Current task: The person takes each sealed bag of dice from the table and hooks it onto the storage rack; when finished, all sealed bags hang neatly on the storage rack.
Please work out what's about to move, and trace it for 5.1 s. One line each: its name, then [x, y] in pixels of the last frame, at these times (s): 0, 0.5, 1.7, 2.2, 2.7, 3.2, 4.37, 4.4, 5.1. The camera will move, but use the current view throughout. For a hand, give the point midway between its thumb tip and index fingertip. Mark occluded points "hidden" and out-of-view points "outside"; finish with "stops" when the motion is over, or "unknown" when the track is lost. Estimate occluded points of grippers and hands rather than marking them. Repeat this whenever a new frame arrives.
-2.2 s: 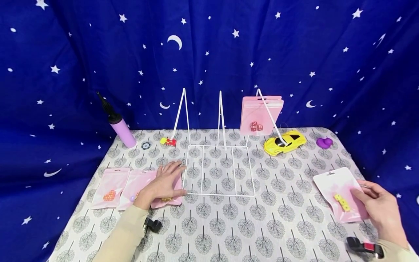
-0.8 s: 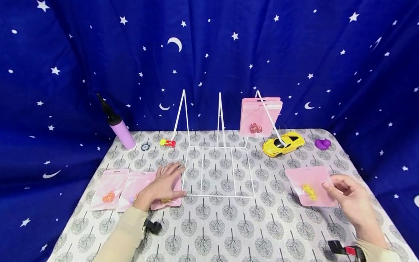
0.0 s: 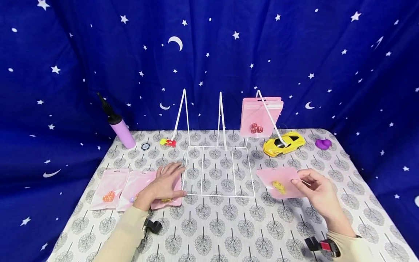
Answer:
pink bag of yellow dice: [282, 183] [267, 183] [241, 177] [233, 174] [230, 169] [228, 163] [223, 147] [223, 147] [223, 133]
right hand: [301, 180] [288, 180] [263, 172] [258, 168] [253, 163] [250, 159] [244, 144] [244, 143] [243, 131]

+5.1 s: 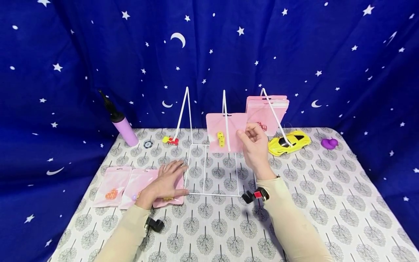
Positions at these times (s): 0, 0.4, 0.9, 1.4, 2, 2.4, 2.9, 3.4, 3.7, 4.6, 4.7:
pink bag of yellow dice: [227, 132] [225, 126] [223, 120] [224, 117] stops
right hand: [247, 130] [245, 123] [243, 117] [243, 114] [243, 115] [242, 117] [241, 124] [244, 139] [248, 148] [260, 174] [260, 177]

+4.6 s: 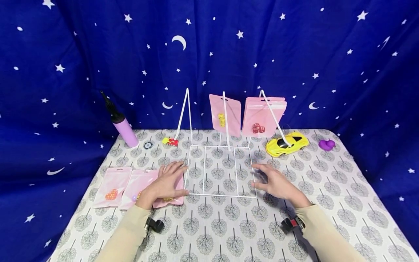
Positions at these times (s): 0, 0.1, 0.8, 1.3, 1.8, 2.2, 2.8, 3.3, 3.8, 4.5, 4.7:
pink bag of yellow dice: [170, 190] [170, 190] [170, 190] [170, 190] [170, 190] [170, 190] [170, 190] [170, 187] [170, 186] [173, 185] [176, 184]
right hand: [259, 174] [259, 177] [261, 184] [261, 185] unknown

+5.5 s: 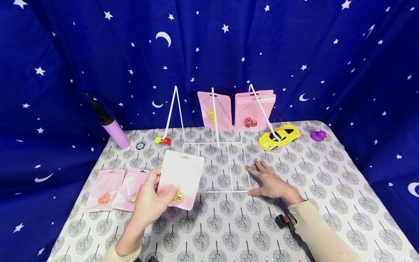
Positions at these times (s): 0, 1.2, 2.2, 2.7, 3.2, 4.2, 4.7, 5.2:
pink bag of yellow dice: [180, 180] [204, 184] [217, 173] [217, 164] [217, 153] [217, 139] [216, 132] [215, 126]
left hand: [180, 180] [203, 187] [216, 176] [217, 167] [217, 156] [218, 140] [218, 134] [217, 127]

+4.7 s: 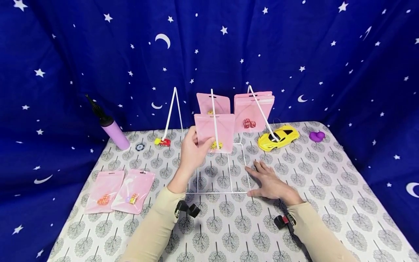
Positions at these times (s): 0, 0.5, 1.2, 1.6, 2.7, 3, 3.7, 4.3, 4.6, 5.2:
pink bag of yellow dice: [215, 133] [214, 127] [214, 119] [213, 116] stops
left hand: [217, 135] [217, 128] [216, 121] [216, 120] [214, 136] [211, 145] [192, 157] [164, 173] [157, 176] [138, 183]

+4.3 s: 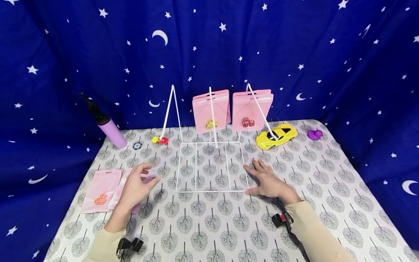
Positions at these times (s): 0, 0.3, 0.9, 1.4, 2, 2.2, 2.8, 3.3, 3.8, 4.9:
pink bag of multicolored dice: [130, 191] [130, 191] [130, 191] [131, 190] [131, 191] [132, 191] [132, 191] [132, 189] [134, 188] [139, 185]
left hand: [162, 172] [155, 175] [136, 183] [130, 185] [128, 189] [128, 190] [130, 190] [130, 188] [135, 186] [139, 180]

